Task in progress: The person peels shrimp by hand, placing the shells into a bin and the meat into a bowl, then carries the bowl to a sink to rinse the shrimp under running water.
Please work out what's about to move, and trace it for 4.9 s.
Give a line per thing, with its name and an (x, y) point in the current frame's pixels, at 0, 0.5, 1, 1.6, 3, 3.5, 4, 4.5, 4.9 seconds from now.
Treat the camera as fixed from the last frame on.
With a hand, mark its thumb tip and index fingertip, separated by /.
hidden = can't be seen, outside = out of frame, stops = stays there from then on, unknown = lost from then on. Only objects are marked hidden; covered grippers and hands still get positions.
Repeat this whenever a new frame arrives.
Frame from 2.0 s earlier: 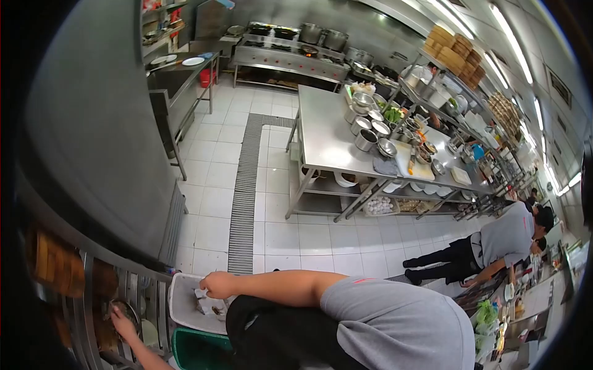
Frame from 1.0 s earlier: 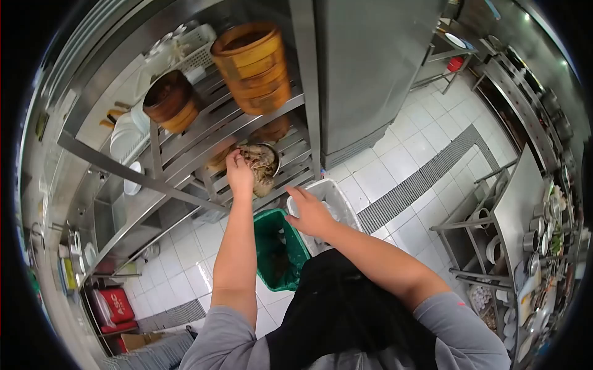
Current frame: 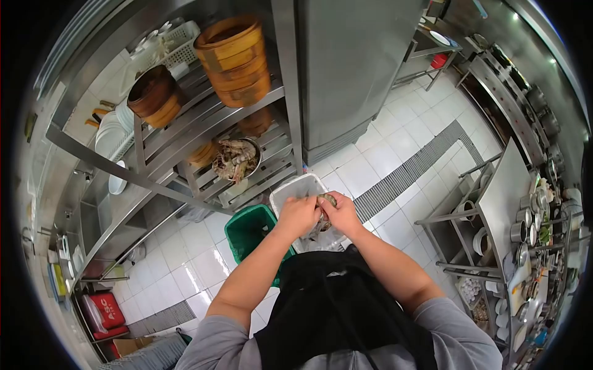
raw shrimp: (327, 203) (330, 202) (327, 202) (322, 198) (308, 185) (303, 190) (312, 191) (306, 204) (308, 206)
left hand: (318, 208)/(313, 201) (328, 204)/(327, 186) (323, 198)/(322, 190) (318, 190)/(321, 189) (301, 185)/(309, 168) (300, 194)/(299, 183) (306, 187)/(308, 188) (306, 192)/(304, 200) (307, 198)/(305, 197)
right hand: (320, 196)/(319, 199) (329, 203)/(326, 191) (329, 190)/(331, 192) (328, 188)/(324, 184) (319, 181)/(314, 176) (310, 192)/(310, 198) (313, 190)/(313, 186) (315, 201)/(312, 185) (314, 196)/(316, 191)

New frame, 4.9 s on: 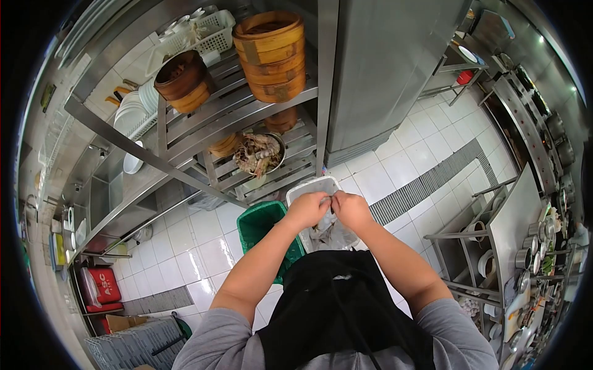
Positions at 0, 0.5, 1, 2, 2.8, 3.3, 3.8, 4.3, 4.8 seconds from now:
raw shrimp: (328, 209) (325, 200) (314, 196) hidden hidden hidden hidden hidden hidden
raw shrimp: hidden hidden hidden hidden (253, 148) (252, 154) (318, 198) (349, 198) (354, 195)
left hand: (328, 201)/(326, 200) (323, 194)/(322, 188) (312, 193)/(313, 191) (258, 136)/(256, 127) (252, 134)/(250, 131) (240, 156)/(241, 151) (297, 195)/(294, 184) (345, 203)/(341, 197) (338, 203)/(334, 192)
right hand: (335, 199)/(337, 195) (329, 196)/(332, 193) (323, 199)/(329, 197) (347, 210)/(345, 204) (335, 210)/(333, 204) (314, 192)/(313, 182) (329, 195)/(325, 192) (347, 197)/(351, 189) (352, 197)/(353, 186)

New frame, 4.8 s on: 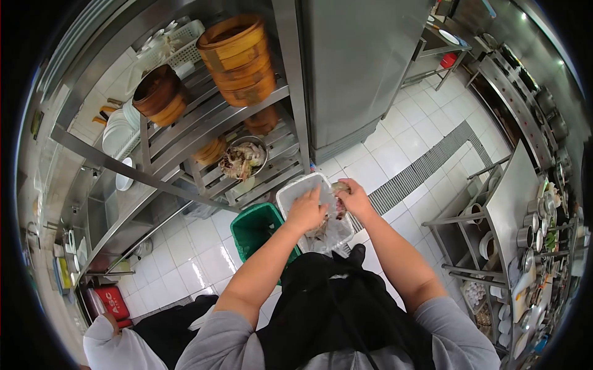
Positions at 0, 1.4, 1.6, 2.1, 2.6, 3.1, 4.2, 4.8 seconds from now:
raw shrimp: (339, 190) (320, 190) (326, 184) (328, 186) (321, 183) (318, 196) (317, 211) (319, 197)
left hand: (323, 199)/(318, 189) (323, 185)/(326, 188) (321, 181)/(326, 184) (321, 188)/(322, 174) (310, 187)/(320, 177) (321, 200)/(321, 190) (319, 199)/(318, 204) (318, 197)/(316, 191)
right hand: (336, 192)/(337, 181) (327, 191)/(325, 187) (337, 182)/(335, 179) (329, 188)/(328, 184) (334, 182)/(330, 180) (327, 195)/(324, 199) (324, 206)/(326, 202) (327, 184)/(327, 184)

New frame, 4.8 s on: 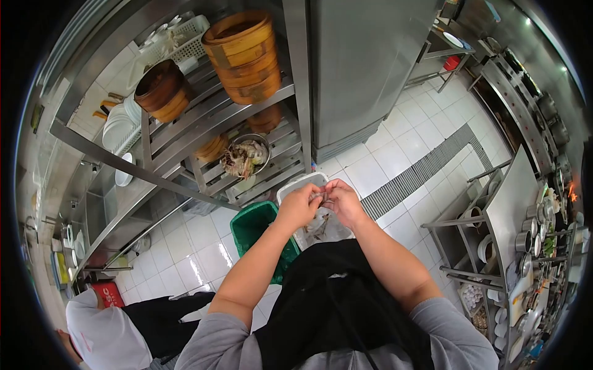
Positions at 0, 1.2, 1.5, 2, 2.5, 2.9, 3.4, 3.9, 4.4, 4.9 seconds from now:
raw shrimp: hidden (238, 164) (237, 162) (293, 211) (321, 197) (324, 188) (323, 197) (324, 199) (320, 191) (326, 183)
left hand: (321, 198)/(319, 191) (232, 172)/(231, 162) (226, 169)/(227, 160) (284, 213)/(284, 189) (314, 203)/(310, 200) (320, 190)/(319, 170) (319, 191)/(319, 182) (318, 186)/(316, 185) (317, 188)/(319, 190) (321, 185)/(320, 174)
right hand: (331, 185)/(331, 184) (322, 197)/(322, 193) (303, 194)/(299, 194) (296, 209)/(292, 200) (316, 195)/(320, 190) (325, 194)/(322, 179) (326, 183)/(326, 186) (328, 183)/(329, 185) (323, 191)/(319, 184) (330, 184)/(328, 181)

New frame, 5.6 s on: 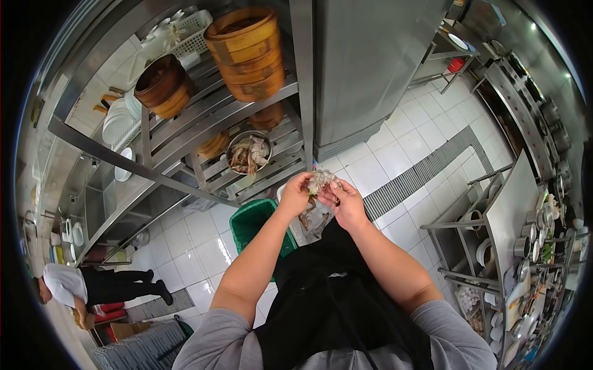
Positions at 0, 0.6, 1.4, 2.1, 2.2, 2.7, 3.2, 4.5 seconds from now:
raw shrimp: (321, 179) (306, 193) (313, 206) (311, 195) (309, 196) (300, 196) (232, 153) hidden
left hand: (311, 186)/(318, 173) (307, 197)/(303, 190) (314, 190)/(313, 194) (314, 195)/(314, 187) (310, 194)/(310, 187) (298, 194)/(299, 189) (236, 150)/(232, 145) (268, 164)/(270, 163)
right hand: (333, 181)/(326, 177) (319, 187)/(318, 188) (321, 198)/(322, 192) (326, 187)/(324, 186) (320, 191)/(322, 190) (310, 202)/(316, 196) (330, 195)/(330, 190) (295, 195)/(298, 175)

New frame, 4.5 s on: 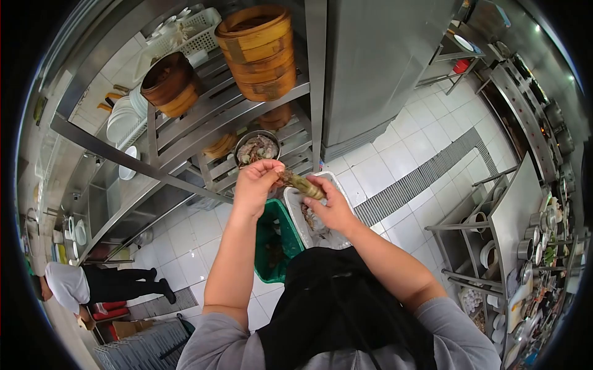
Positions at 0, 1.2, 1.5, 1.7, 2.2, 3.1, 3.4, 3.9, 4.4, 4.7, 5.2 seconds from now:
raw shrimp: (301, 184) (346, 191) (335, 197) (334, 192) (342, 201) (332, 196) (337, 185) (335, 187) (331, 181) (324, 191) (325, 193)
left hand: (280, 165)/(281, 164) (325, 205)/(318, 209) (332, 198)/(331, 177) (331, 195)/(334, 179) (338, 189)/(337, 186) (334, 188)/(335, 194) (332, 188)/(336, 181) (324, 188)/(329, 176) (322, 183)/(329, 168) (323, 192)/(322, 183) (325, 193)/(327, 188)
right hand: (305, 197)/(309, 177) (340, 187)/(348, 185) (336, 201)/(332, 187) (343, 189)/(341, 188) (346, 184)/(347, 188) (336, 197)/(334, 191) (344, 189)/(341, 185) (336, 190)/(338, 186) (346, 180)/(341, 177) (335, 189)/(334, 188) (331, 192)/(328, 190)

